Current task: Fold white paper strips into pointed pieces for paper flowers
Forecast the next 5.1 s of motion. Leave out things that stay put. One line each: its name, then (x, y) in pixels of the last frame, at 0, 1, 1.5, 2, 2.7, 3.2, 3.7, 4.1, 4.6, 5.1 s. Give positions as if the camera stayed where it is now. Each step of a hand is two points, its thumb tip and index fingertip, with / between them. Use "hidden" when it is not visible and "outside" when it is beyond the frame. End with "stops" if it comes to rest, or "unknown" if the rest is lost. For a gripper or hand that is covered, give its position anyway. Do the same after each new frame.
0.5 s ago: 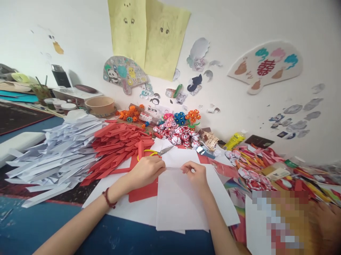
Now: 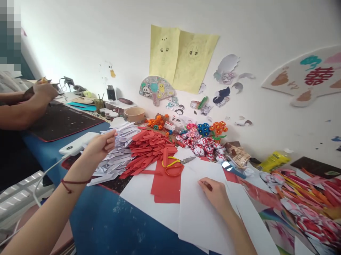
small white paper strip: hidden hidden hidden hidden hidden (192, 153) (203, 161) (208, 162) (207, 165) (209, 162)
left hand: (118, 132)/(117, 137) (175, 198)/(187, 205) unknown
right hand: (201, 182)/(201, 187) (202, 182)/(200, 185) (204, 184)/(200, 184) (204, 183)/(201, 183) (206, 177)/(204, 179) (202, 170)/(203, 176) (206, 169)/(206, 165) (211, 164)/(210, 171) (216, 163)/(213, 169) (213, 165)/(211, 170)

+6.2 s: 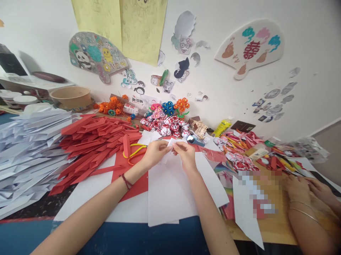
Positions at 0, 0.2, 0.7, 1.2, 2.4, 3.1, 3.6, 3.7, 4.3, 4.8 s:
small white paper strip: (170, 147) (170, 147) (169, 148) (168, 151) (165, 155) (167, 154) (170, 155) (170, 155) (176, 151) (179, 149)
left hand: (174, 147)/(174, 149) (174, 147)/(174, 148) (173, 148)/(171, 152) (172, 146)/(170, 151) (168, 143)/(167, 147) (169, 145)/(167, 152) (171, 146)/(169, 153) (171, 146)/(169, 153) (174, 149)/(171, 156) (174, 151)/(173, 157)
right hand: (174, 144)/(174, 145) (173, 145)/(173, 144) (173, 145)/(173, 144) (173, 146)/(173, 145) (170, 146)/(171, 149) (171, 144)/(172, 148) (175, 143)/(175, 147) (175, 143)/(175, 147) (182, 140)/(182, 144) (189, 139)/(188, 142)

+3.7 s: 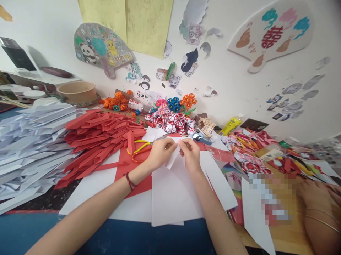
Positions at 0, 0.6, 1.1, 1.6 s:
small white paper strip: (175, 153) (181, 149) (185, 148) (184, 147)
left hand: (176, 144)/(174, 151) (179, 147)/(176, 154) stops
right hand: (180, 141)/(180, 145) (189, 138)/(188, 143) (196, 136)/(194, 141) (194, 136)/(192, 141)

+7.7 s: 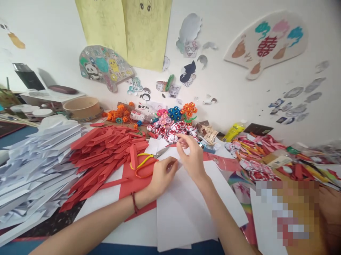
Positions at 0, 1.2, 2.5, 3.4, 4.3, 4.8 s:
small white paper strip: (180, 159) (178, 168) (178, 164) (178, 163) (176, 170) (175, 180)
left hand: (177, 164)/(179, 167) (176, 164)/(176, 169) (175, 167)/(177, 164) (177, 169)/(178, 161) (173, 160)/(171, 165) (168, 168)/(167, 171)

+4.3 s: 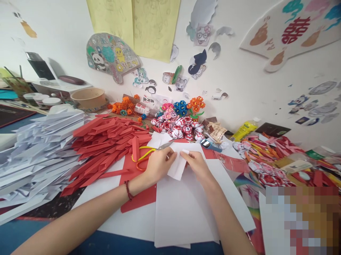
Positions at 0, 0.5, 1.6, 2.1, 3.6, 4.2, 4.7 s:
small white paper strip: (178, 164) (177, 175) (177, 173) (176, 175) stops
left hand: (175, 153)/(174, 158) (170, 162)/(169, 165) (171, 164)/(170, 167) (172, 163)/(174, 162) (169, 166)/(174, 162) stops
right hand: (181, 152)/(183, 161) (178, 161)/(181, 169) (182, 164)/(179, 163) (183, 164)/(178, 164) (184, 166)/(178, 164) (183, 166)/(178, 166) (183, 166)/(180, 170)

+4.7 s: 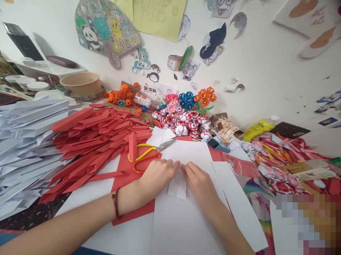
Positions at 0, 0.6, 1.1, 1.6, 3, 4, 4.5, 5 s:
left hand: (168, 169)/(176, 165) (169, 170)/(177, 163) (169, 170)/(177, 164) (169, 170)/(177, 164) (173, 171)/(180, 164) (172, 169)/(171, 171) (174, 169)/(171, 172) (172, 171)/(169, 173)
right hand: (187, 170)/(183, 174) (187, 171)/(181, 172) (186, 172)/(182, 173) (187, 172)/(183, 179) (191, 174)/(187, 180) (186, 172)/(179, 165) stops

